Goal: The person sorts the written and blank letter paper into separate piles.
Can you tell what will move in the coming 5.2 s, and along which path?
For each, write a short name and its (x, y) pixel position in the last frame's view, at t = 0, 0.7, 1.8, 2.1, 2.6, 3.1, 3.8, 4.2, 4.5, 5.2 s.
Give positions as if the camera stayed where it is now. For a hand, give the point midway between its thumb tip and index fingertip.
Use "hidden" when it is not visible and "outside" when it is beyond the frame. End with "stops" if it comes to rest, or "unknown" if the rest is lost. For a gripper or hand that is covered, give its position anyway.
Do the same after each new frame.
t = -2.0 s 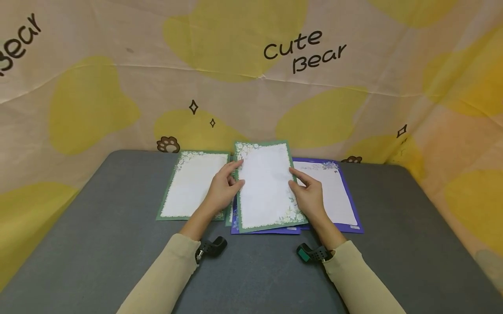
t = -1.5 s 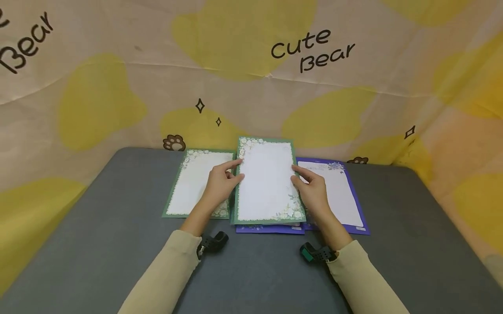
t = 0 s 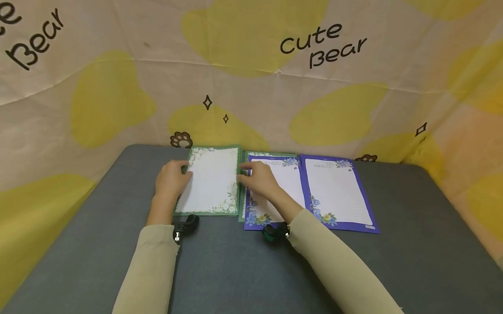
purple-bordered letter paper: (277, 192) (277, 192) (277, 192) (277, 193) (275, 194) (280, 192) (283, 185) (284, 181) (288, 179) (326, 178)
left hand: (186, 167) (240, 172) (265, 195) (264, 193) (261, 187) (264, 187) (258, 171) (259, 169) (262, 167) (295, 165)
right hand: (236, 172) (283, 183) (284, 193) (284, 193) (289, 184) (295, 175) (297, 172) (298, 170) (307, 166) (345, 160)

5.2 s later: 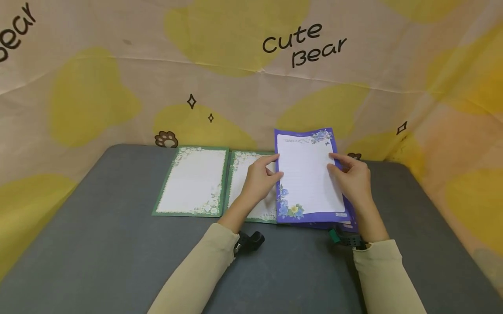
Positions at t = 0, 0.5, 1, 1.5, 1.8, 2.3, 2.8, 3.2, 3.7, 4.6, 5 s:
purple-bordered letter paper: (309, 176) (326, 180) (321, 187) stops
green-bordered letter paper: (252, 186) (252, 186) (252, 186) (252, 186) (252, 186) (252, 186) (252, 186) (252, 186) (257, 186) (265, 188) (266, 189)
left hand: (279, 164) (296, 169) (290, 175) (294, 176) (281, 172) (251, 183) (249, 186) (249, 190) (245, 186) (248, 183) (237, 163)
right hand: (328, 159) (346, 165) (337, 174) (333, 180) (329, 174) (290, 176) (272, 186) (269, 195) (272, 187) (281, 173) (284, 169)

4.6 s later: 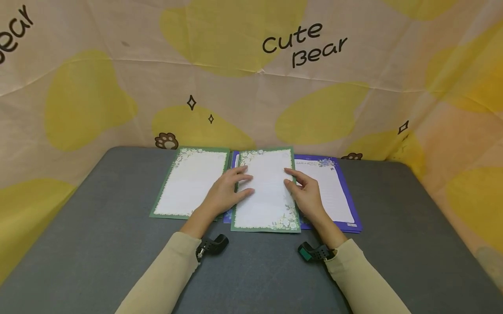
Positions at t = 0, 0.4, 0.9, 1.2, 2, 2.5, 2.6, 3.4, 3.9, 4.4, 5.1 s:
green-bordered letter paper: (266, 189) (267, 190) (267, 183) (269, 182) (262, 180) (232, 170) (227, 170) (196, 178) (193, 183) stops
left hand: (249, 184) (237, 164) (243, 169) (246, 174) (240, 169) (209, 157) (203, 156) (172, 163) (168, 171) (171, 164) (236, 177)
right hand: (282, 174) (285, 170) (285, 171) (285, 171) (287, 168) (258, 162) (253, 162) (220, 169) (217, 175) (223, 178) (256, 192)

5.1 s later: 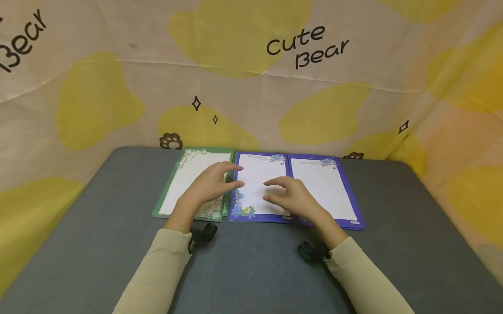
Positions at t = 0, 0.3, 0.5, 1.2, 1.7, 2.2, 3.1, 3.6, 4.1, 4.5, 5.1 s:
purple-bordered letter paper: (260, 187) (260, 187) (260, 187) (260, 187) (262, 186) (262, 187) (271, 188) (274, 185) (272, 175) (276, 175) (308, 167)
left hand: (240, 176) (251, 181) (253, 184) (255, 191) (255, 191) (255, 189) (259, 188) (247, 167) (250, 171) (254, 172) (282, 163)
right hand: (261, 191) (271, 190) (272, 190) (273, 192) (272, 193) (273, 190) (286, 173) (290, 169) (290, 168) (293, 170) (325, 159)

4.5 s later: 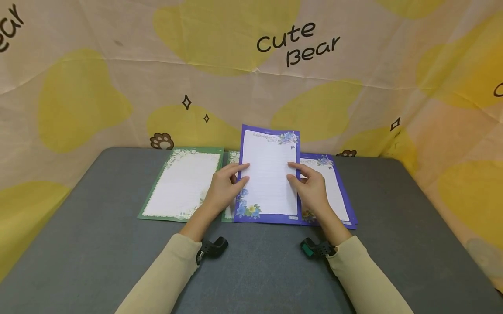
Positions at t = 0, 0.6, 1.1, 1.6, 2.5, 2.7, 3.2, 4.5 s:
purple-bordered letter paper: (269, 174) (300, 167) (319, 173) (315, 183) (315, 189) (315, 189) (315, 189) (305, 198)
green-bordered letter paper: (233, 160) (233, 160) (233, 160) (233, 160) (233, 160) (233, 160) (233, 160) (254, 185)
left hand: (246, 172) (274, 163) (291, 170) (290, 180) (292, 180) (288, 178) (248, 181) (246, 186)
right hand: (286, 169) (318, 158) (338, 161) (330, 175) (330, 178) (330, 178) (330, 177) (277, 181)

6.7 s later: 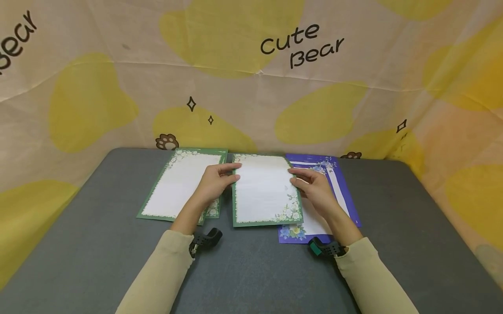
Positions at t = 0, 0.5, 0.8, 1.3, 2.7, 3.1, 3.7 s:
green-bordered letter paper: (265, 188) (262, 188) (264, 189) (265, 189) (257, 181) (258, 186) (207, 181)
left hand: (238, 171) (237, 170) (237, 169) (237, 167) (233, 161) (232, 166) (184, 162)
right hand: (287, 175) (286, 175) (286, 175) (288, 175) (285, 172) (277, 176) (228, 171)

